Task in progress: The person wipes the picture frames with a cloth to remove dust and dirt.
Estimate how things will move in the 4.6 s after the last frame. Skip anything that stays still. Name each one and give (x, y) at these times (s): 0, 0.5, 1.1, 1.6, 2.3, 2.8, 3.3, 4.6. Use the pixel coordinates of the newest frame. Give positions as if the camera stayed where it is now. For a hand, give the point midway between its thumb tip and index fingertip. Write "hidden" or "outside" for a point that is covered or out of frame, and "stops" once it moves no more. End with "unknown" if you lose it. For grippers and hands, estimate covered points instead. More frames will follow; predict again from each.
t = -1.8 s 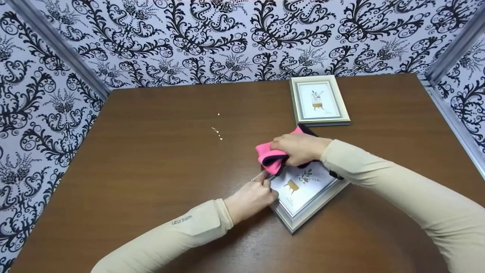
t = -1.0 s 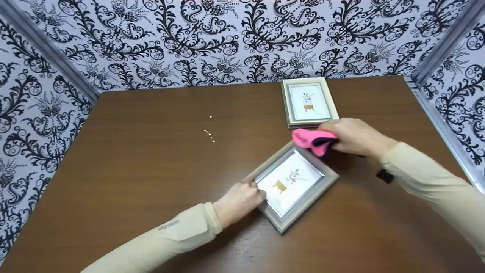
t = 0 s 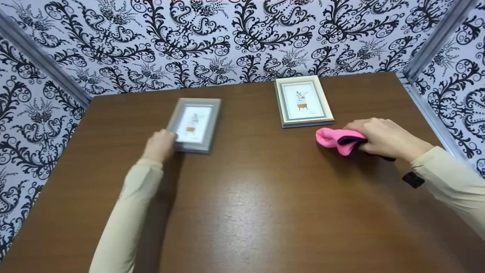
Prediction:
silver-gray picture frame: (193, 124) (175, 114) stops
cream-gold picture frame: (302, 101) (302, 101) (302, 101) (302, 103) (276, 137) (273, 152) (275, 157) (282, 159)
pink cloth with black trim: (342, 140) (345, 137) (366, 111) (388, 108) (363, 110) (292, 111) (259, 125) (283, 121)
left hand: (172, 145) (168, 133) (274, 124) (288, 131) (267, 164) (262, 184) (261, 190) (269, 191)
right hand: (354, 142) (355, 139) (373, 114) (391, 112) (366, 113) (299, 112) (263, 129) (286, 128)

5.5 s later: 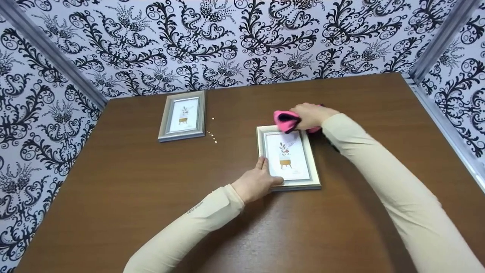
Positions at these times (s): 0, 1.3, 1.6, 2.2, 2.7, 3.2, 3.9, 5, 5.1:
pink cloth with black trim: (292, 121) (305, 127) (291, 130) (286, 130) (297, 130) (275, 130) (310, 129) (319, 147) (317, 142)
right hand: (292, 127) (298, 138) (284, 140) (288, 143) (294, 141) (277, 141) (308, 127) (315, 144) (314, 138)

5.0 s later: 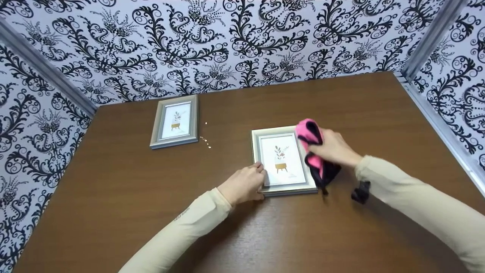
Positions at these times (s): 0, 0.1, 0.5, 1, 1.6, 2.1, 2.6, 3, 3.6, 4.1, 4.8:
pink cloth with black trim: (314, 150) (312, 145) (307, 129) (319, 166) (312, 179) (302, 136) (305, 152) (311, 172) (300, 142) (275, 138) (298, 140)
right hand: (310, 147) (308, 140) (304, 127) (314, 163) (318, 189) (305, 145) (311, 163) (316, 183) (298, 155) (270, 151) (296, 156)

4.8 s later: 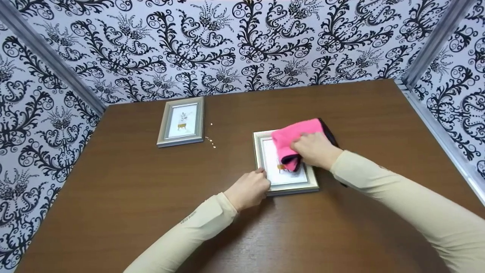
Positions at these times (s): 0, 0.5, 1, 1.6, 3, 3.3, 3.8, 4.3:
pink cloth with black trim: (301, 142) (278, 151) (304, 152) (307, 163) (312, 168) (285, 174) (292, 178) (290, 179)
left hand: (265, 194) (263, 193) (263, 194) (258, 144) (265, 134) stops
right hand: (298, 157) (277, 164) (301, 167) (303, 177) (307, 180) (285, 187) (295, 190) (287, 191)

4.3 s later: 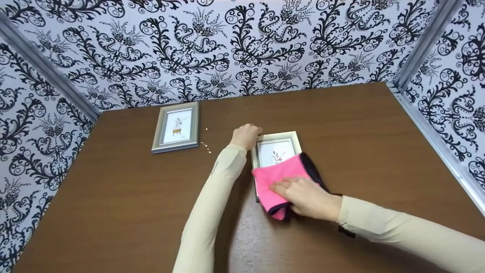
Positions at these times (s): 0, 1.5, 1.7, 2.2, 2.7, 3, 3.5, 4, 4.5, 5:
cream-gold picture frame: (279, 163) (276, 152) stops
pink cloth with black trim: (285, 184) (327, 171) (303, 188) (299, 187) (325, 164) (288, 174) (272, 158) (263, 148) (284, 171) (264, 153)
left hand: (261, 139) (247, 139) stops
right hand: (283, 196) (320, 183) (302, 199) (302, 197) (325, 173) (293, 182) (268, 168) (262, 158) (284, 183) (258, 161)

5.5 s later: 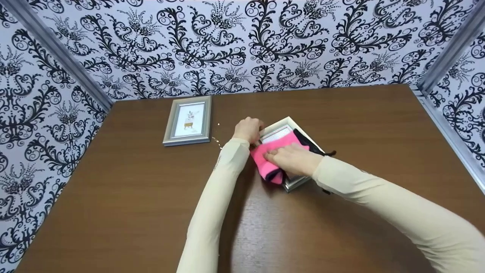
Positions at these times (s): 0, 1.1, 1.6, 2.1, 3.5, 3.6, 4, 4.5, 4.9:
cream-gold picture frame: (289, 152) (289, 152) (298, 168) (302, 174) stops
pink cloth with black trim: (279, 155) (320, 166) (324, 165) (330, 162) (283, 140) (283, 145) (286, 147) (276, 144) (263, 182)
left hand: (261, 135) (262, 135) (284, 138) (285, 188) (298, 203) stops
right hand: (274, 164) (314, 171) (326, 167) (334, 163) (283, 151) (286, 158) (289, 158) (279, 156) (272, 184)

